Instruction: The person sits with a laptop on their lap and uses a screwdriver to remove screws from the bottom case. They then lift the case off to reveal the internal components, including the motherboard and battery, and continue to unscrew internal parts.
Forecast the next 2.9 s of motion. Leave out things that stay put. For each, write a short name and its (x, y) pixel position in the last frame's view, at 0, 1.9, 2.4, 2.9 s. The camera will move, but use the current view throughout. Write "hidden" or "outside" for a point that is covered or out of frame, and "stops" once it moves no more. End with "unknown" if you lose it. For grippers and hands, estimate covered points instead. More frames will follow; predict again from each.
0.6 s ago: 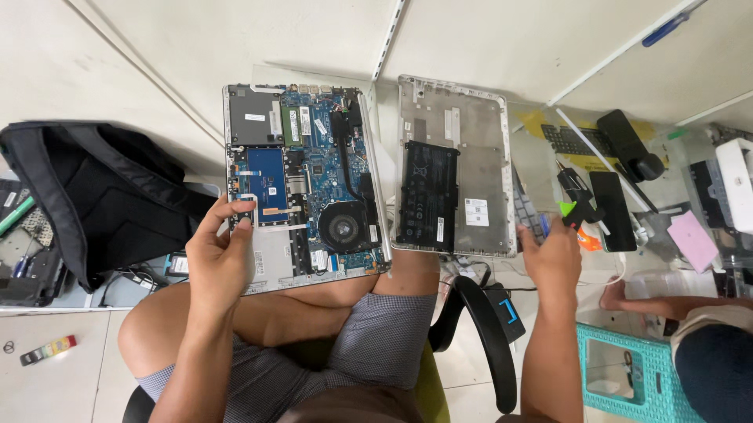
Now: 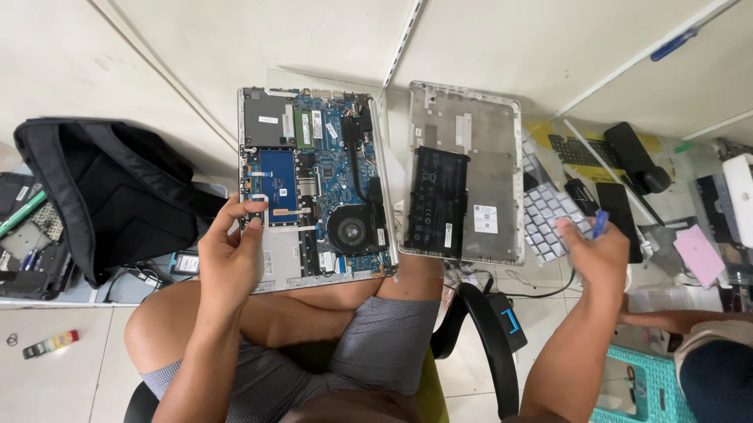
blue-handled screwdriver: (599, 223) hidden (590, 270) (460, 304)

